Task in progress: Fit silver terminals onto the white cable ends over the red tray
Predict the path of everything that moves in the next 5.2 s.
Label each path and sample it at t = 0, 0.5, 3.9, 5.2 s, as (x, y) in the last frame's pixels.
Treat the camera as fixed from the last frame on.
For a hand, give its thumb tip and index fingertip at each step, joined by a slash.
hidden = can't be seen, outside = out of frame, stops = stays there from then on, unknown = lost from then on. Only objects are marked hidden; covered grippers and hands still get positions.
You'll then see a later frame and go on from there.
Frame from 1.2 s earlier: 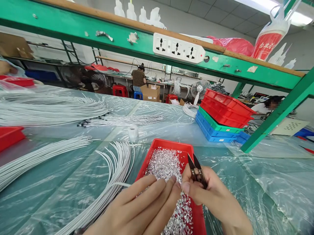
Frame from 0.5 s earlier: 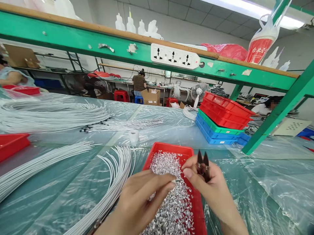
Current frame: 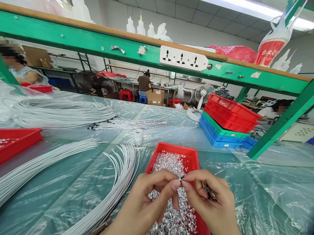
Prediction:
black thread snips: (209, 190) (209, 194) (234, 186) (205, 179)
single white cable: (179, 180) (179, 180) (179, 152) (185, 171)
left hand: (180, 181)/(182, 198) (176, 175)/(180, 188) (184, 162)/(188, 182) (189, 174)/(181, 200)
right hand: (188, 179)/(183, 184) (186, 191)/(183, 199) (211, 183)/(210, 173) (194, 176)/(194, 164)

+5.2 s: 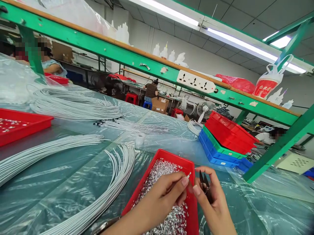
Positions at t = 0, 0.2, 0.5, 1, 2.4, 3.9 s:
black thread snips: (205, 185) (200, 184) (195, 187) (201, 191) (215, 202) (202, 180)
single white cable: (188, 176) (189, 176) (191, 181) (192, 185) (192, 194) (191, 190)
left hand: (192, 178)/(182, 201) (191, 179)/(188, 197) (191, 184)/(181, 203) (190, 187)/(179, 206) (192, 193)/(192, 206) (183, 188)/(190, 191)
right hand: (197, 181)/(195, 172) (200, 184)/(191, 181) (196, 188)/(187, 185) (194, 190)/(187, 190) (195, 194)/(193, 194) (191, 185)/(197, 189)

